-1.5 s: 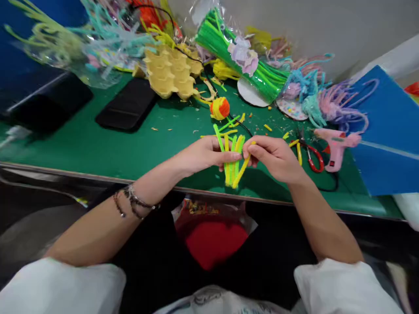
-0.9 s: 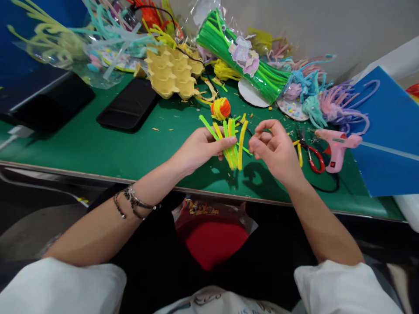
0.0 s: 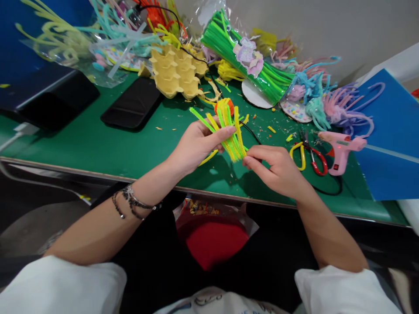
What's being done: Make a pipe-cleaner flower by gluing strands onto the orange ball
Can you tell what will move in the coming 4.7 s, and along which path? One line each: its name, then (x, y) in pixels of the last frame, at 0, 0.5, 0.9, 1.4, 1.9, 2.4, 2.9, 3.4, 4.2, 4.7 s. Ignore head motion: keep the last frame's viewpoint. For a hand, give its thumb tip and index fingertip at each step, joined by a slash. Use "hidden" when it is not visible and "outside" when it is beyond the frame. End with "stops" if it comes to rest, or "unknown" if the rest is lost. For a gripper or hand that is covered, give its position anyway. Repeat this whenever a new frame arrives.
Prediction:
left hand: (238, 127)/(233, 132) (240, 138)/(241, 132) (237, 131)/(233, 133) (237, 122)/(228, 127) (237, 121)/(229, 127) (242, 125)/(228, 130) (236, 124)/(225, 131) (234, 130)/(227, 135) (244, 128)/(228, 132) (246, 130)/(232, 137)
right hand: (244, 160)/(244, 169) (243, 166)/(246, 175) (245, 162)/(247, 169) (246, 159)/(241, 151) (248, 153)/(244, 148) (252, 154)/(244, 150) (234, 160)/(245, 145) (240, 155)/(243, 149) (248, 153)/(246, 153) (246, 156)/(249, 165)

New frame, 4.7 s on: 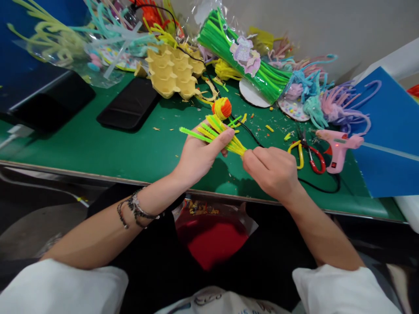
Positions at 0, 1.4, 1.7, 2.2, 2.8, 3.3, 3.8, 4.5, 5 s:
bunch of yellow and green pipe cleaners: (221, 136) (224, 137) (226, 138) (224, 135) (222, 135) (224, 138) (222, 137) (228, 139) (241, 128)
left hand: (243, 130)/(229, 136) (240, 128)/(226, 135) (239, 130)/(227, 137) (232, 125)/(226, 132) (235, 128)/(226, 134) (237, 131)/(226, 136) (235, 131)/(224, 134) (231, 119)/(234, 129) (231, 119)/(236, 137)
right hand: (244, 156)/(247, 165) (245, 146)/(246, 147) (247, 147)/(252, 153) (248, 146)/(247, 150) (242, 149)/(250, 146) (247, 149)/(253, 161) (243, 151)/(250, 161) (242, 158)/(249, 167) (254, 144)/(256, 156)

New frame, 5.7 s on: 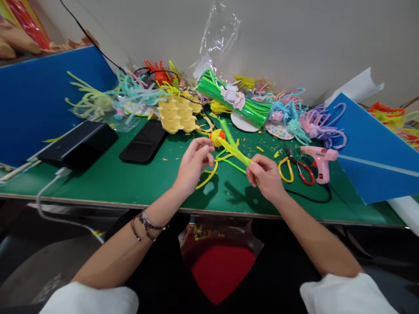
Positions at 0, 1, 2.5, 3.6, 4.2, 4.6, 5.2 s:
bunch of yellow and green pipe cleaners: (232, 148) (261, 136) (226, 154) (227, 151) (228, 156) (233, 150) (236, 148)
left hand: (213, 146)/(212, 145) (236, 171)/(234, 178) (217, 155)/(219, 162) (212, 146)/(212, 145) (226, 158)/(224, 160) (203, 141)/(203, 142) (205, 142)/(202, 148)
right hand: (248, 163)/(252, 174) (262, 156)/(262, 174) (238, 168)/(241, 179) (241, 161)/(238, 172) (244, 164)/(242, 163) (250, 159)/(249, 158) (251, 158)/(251, 158)

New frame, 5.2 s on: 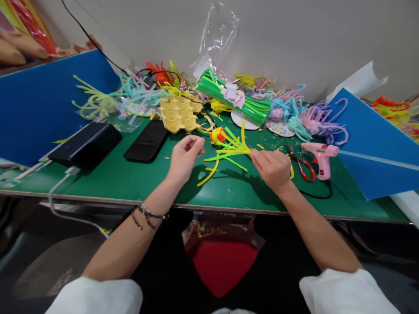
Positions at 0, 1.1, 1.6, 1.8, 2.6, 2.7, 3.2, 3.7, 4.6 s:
bunch of yellow and green pipe cleaners: (236, 145) (238, 144) (253, 134) (258, 135) (262, 144) (265, 142) stops
orange and yellow ball: (218, 136) (218, 136) (218, 136) (218, 136) (220, 134) (219, 134) (224, 117) (225, 121) (225, 121)
left hand: (205, 140)/(202, 145) (222, 154)/(215, 161) (207, 141)/(204, 146) (210, 143)/(207, 146) (226, 135)/(217, 126) (225, 136)/(215, 127) (227, 125)/(224, 109) (219, 120)/(215, 114) (212, 154)/(214, 152)
right hand: (251, 155)/(251, 155) (252, 154)/(253, 153) (265, 145)/(263, 146) (271, 142)/(267, 144) (271, 153)/(268, 154) (272, 152)/(269, 153) (272, 153)/(269, 154) (271, 154)/(269, 155) (272, 155)/(271, 161)

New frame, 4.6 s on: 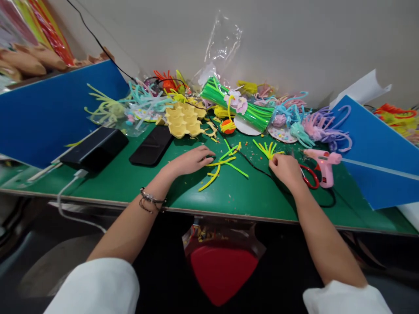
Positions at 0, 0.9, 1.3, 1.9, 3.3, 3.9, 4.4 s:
green pipe cleaner strand: (236, 168) (236, 168) (236, 168) (236, 168) (228, 172) (222, 168) (224, 157)
yellow pipe cleaner strand: (221, 162) (222, 163) (233, 155) (244, 169) (220, 149) stops
left hand: (214, 160)/(216, 157) (212, 167)/(209, 168) (221, 161)/(217, 161) (230, 178)/(229, 183) (233, 168)/(228, 181) (217, 144)/(216, 162) (227, 158)/(225, 161)
right hand: (273, 161)/(273, 167) (265, 158)/(268, 167) (247, 165)/(248, 167) (258, 154)/(248, 166) (227, 187)/(230, 193) (229, 184)/(232, 193) (230, 178)/(234, 187)

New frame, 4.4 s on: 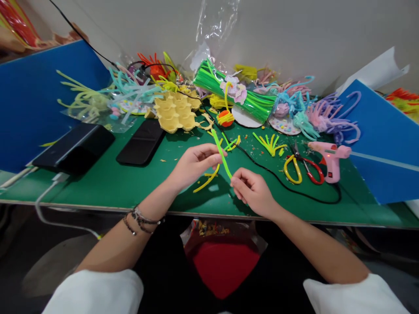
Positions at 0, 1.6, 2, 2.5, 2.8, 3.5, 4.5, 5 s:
green pipe cleaner strand: (223, 155) (209, 144) (209, 145) (211, 146) (213, 148) (209, 144) (205, 141) (202, 140)
pink hot glue gun: (331, 156) (335, 122) (279, 156) (278, 158) (278, 158) (277, 158) (275, 159) (306, 145)
left hand: (226, 157)/(224, 159) (212, 139)/(213, 145) (214, 141)/(215, 146) (216, 144)/(217, 147) (218, 145)/(219, 148) (213, 142)/(216, 146) (208, 138)/(210, 142) (203, 136)/(207, 139)
right hand: (230, 178)/(234, 188) (306, 141)/(326, 132) (260, 170)/(276, 168) (266, 171)/(276, 169) (266, 173)/(275, 172) (268, 173)/(275, 172) (269, 175)/(274, 172) (292, 156)/(299, 150)

